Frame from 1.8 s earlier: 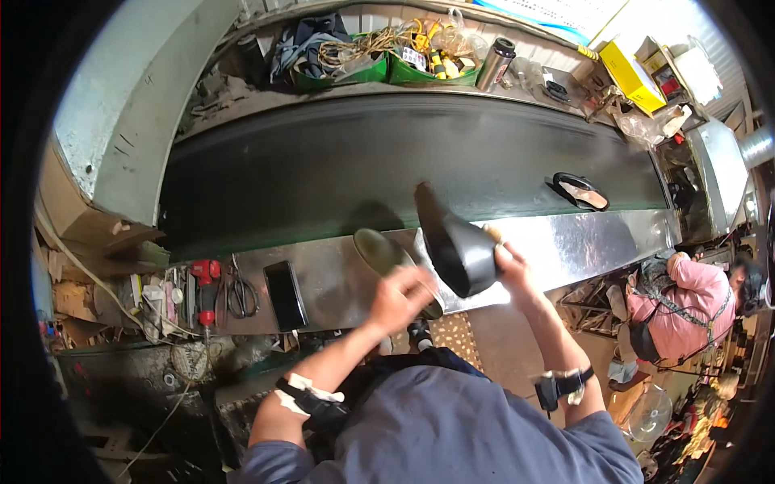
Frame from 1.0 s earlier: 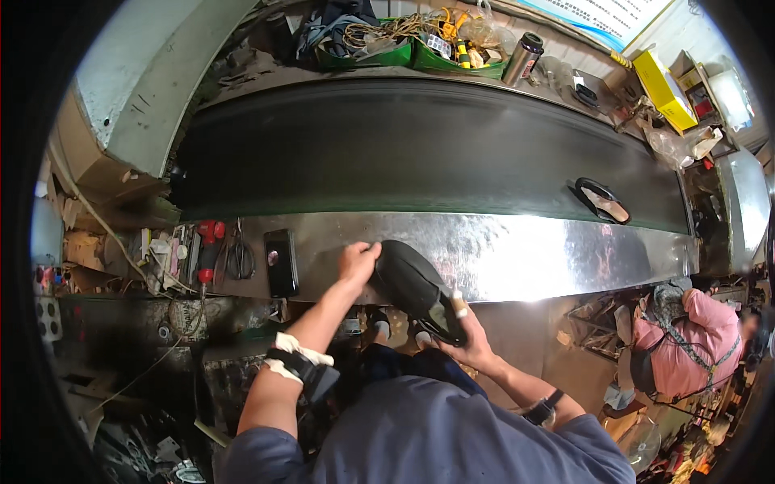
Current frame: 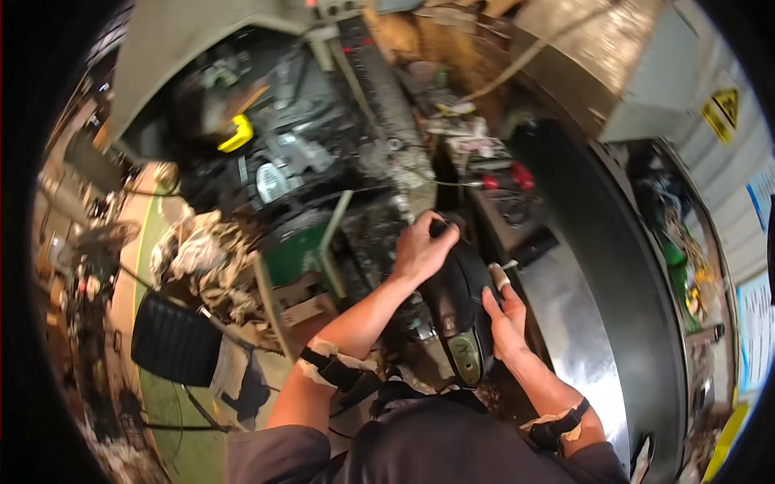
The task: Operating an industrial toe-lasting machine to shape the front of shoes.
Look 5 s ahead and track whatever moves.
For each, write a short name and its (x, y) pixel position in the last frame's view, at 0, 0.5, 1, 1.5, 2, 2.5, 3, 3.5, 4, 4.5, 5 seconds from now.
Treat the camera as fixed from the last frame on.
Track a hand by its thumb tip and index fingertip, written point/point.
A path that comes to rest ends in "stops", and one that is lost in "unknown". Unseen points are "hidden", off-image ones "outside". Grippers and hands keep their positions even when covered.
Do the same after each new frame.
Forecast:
black leather shoe upper: (454, 284) (276, 209) (282, 191) (284, 197) (287, 205) (282, 201) (286, 201) (288, 200) (286, 199) (285, 201) (279, 193)
green shoe last: (465, 356) (303, 269) (304, 247) (304, 253) (303, 261) (296, 257) (303, 259) (304, 259) (303, 260) (299, 259) (294, 249)
left hand: (455, 228)/(442, 226) (244, 231)/(262, 230) (262, 219)/(275, 218) (264, 221)/(272, 219) (267, 226)/(281, 219) (263, 221)/(279, 210) (267, 223)/(285, 214) (269, 225)/(284, 222) (270, 224)/(283, 223) (265, 224)/(282, 218) (260, 224)/(280, 214)
right hand: (484, 290)/(488, 272) (308, 214)/(311, 210) (306, 199)/(310, 195) (309, 203)/(309, 198) (305, 196)/(310, 196) (304, 194)/(304, 197) (307, 197)/(309, 196) (308, 201)/(313, 195) (307, 200)/(310, 196) (308, 189)/(308, 193) (309, 204)/(287, 224)

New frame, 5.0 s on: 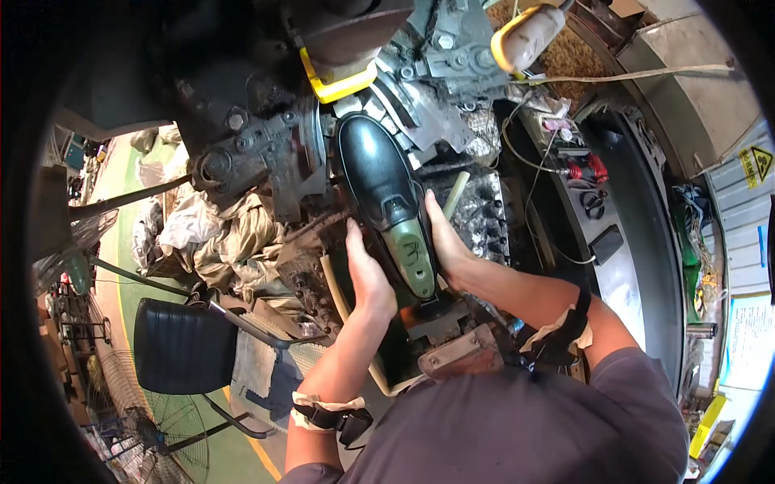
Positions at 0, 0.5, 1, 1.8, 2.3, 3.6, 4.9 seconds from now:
black leather shoe upper: (375, 169) (381, 167) (377, 168) (383, 186) (386, 185) (419, 202) (386, 181)
green shoe last: (412, 255) (419, 252) (415, 255) (393, 240) (394, 241) (415, 263) (419, 230)
left hand: (354, 220)/(382, 203) (355, 220)/(382, 203) (402, 233)/(348, 205) (417, 241)/(353, 209) (419, 242)/(353, 210) (402, 218)/(412, 212) (339, 276)/(323, 251)
right hand: (429, 192)/(384, 214) (435, 192)/(398, 203) (458, 248)/(465, 237) (461, 256)/(468, 253) (463, 254)/(461, 243) (469, 255)/(476, 253) (405, 291)/(437, 200)

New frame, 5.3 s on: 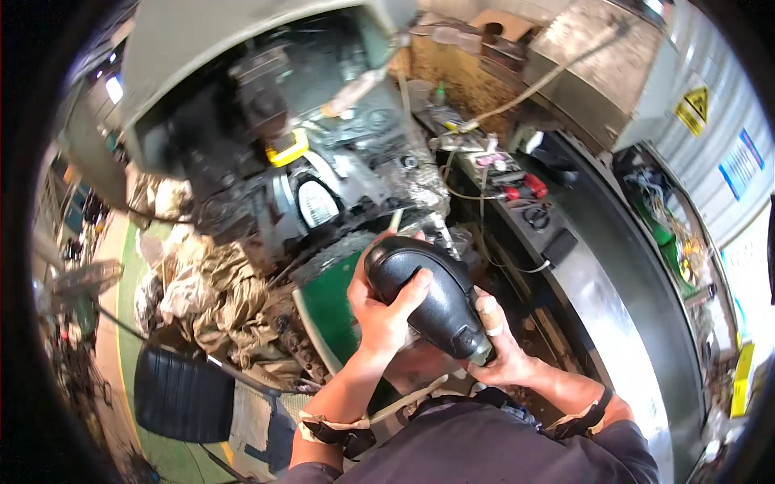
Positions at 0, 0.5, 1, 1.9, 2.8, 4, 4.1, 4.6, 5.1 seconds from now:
black leather shoe upper: (424, 290) (605, 280) (662, 362) (696, 399) (696, 399) (696, 399) (696, 399) (696, 399) hidden
green shoe last: (477, 348) (592, 314) (659, 378) (667, 380) (667, 380) (667, 380) (667, 380) hidden hidden
black leather shoe upper: (553, 154) (553, 154) (553, 154) (594, 264) (629, 331) (582, 332) (581, 333) (576, 334) (494, 288)
green shoe last: hidden hidden hidden hidden (614, 272) (582, 368) (582, 370) (582, 370) (531, 348)
left hand: (426, 271)/(402, 238) (558, 251)/(554, 257) (535, 262)/(535, 247) (524, 164)/(519, 154) (601, 294)/(619, 296) (603, 302)/(590, 303) (603, 308)/(591, 302) (604, 300)/(595, 297) (502, 221)/(490, 229)
right hand: (465, 361)/(481, 301) (602, 325)/(611, 303) (673, 386)/(669, 389) (625, 284)/(620, 296) (633, 363)/(626, 352) (574, 378)/(598, 364) (573, 379)/(596, 365) (605, 356)/(611, 349) (535, 283)/(531, 268)

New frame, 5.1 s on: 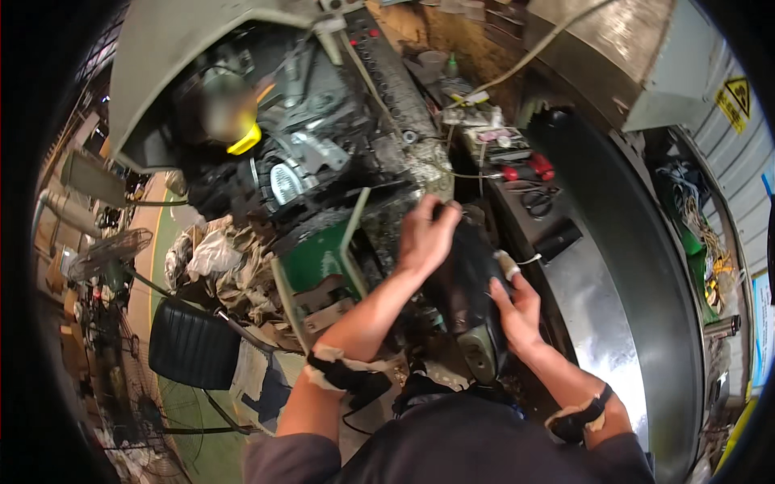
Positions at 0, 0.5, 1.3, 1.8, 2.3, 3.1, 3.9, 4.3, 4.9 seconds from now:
black leather shoe upper: (465, 276) (297, 209) (308, 190) (311, 199) (318, 206) (304, 194) (296, 196) stops
green shoe last: (478, 353) (329, 272) (334, 247) (337, 255) (344, 256) (317, 225) (308, 226) (303, 227) (301, 227)
left hand: (458, 206)/(450, 213) (267, 236)/(282, 234) (282, 219)/(294, 217) (289, 221)/(303, 217) (275, 259)/(284, 258) (332, 226)/(280, 206) unknown
right hand: (494, 281)/(498, 261) (325, 213)/(332, 203) (326, 194)/(335, 187) (324, 190)/(340, 182) (379, 214)/(387, 204) (374, 243)/(380, 229) (366, 239)/(370, 230) stops

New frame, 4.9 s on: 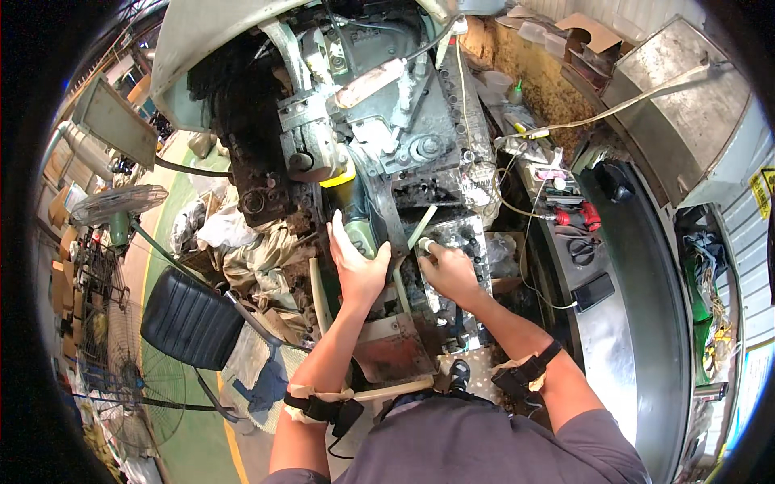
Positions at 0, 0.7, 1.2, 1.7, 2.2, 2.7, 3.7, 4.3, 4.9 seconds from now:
black leather shoe upper: (351, 201) (355, 198) (355, 194) (458, 310) (637, 411) (643, 464) (651, 456) stops
green shoe last: (360, 237) (364, 232) (368, 231) (491, 383) (638, 426) (646, 467) (652, 460) stops
black leather shoe upper: (613, 183) (613, 183) (613, 183) (613, 183) (613, 183) (613, 183) (605, 335) (620, 402) (595, 403)
green shoe last: hidden hidden hidden hidden hidden hidden hidden (647, 290) (611, 389)
left hand: (384, 245)/(335, 213) (382, 240)/(342, 211) (325, 228)/(307, 212) (455, 272)/(452, 256) (580, 365)/(586, 328) (603, 299)/(608, 281) (591, 190)/(586, 179) (629, 299)/(644, 301) (645, 342)/(639, 360)
right hand: (424, 258)/(424, 248) (403, 254)/(423, 225) (353, 259)/(398, 190) (470, 424)/(524, 341) (644, 426)/(644, 421) (641, 481)/outside (653, 350)/(643, 351) (632, 425)/(629, 415) (624, 424)/(625, 420)

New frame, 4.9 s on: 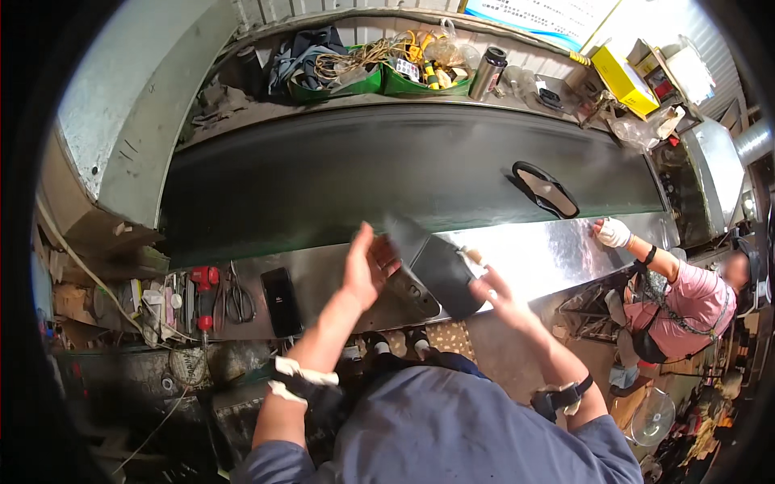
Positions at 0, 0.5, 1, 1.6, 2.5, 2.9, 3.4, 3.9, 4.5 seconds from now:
black leather shoe upper: (438, 269) (387, 259) (427, 300) (409, 325) outside outside outside outside outside
green shoe last: (414, 296) (427, 297) (458, 333) (453, 360) outside outside outside outside outside
left hand: (366, 229)/(390, 236) (361, 223)/(356, 229) (418, 269)/(389, 265) (369, 290)/(357, 295) outside outside outside outside outside
right hand: (472, 287)/(471, 265) (421, 319)/(435, 285) (460, 353)/(465, 313) (424, 305)/(414, 292) outside outside outside outside (261, 481)/(248, 471)

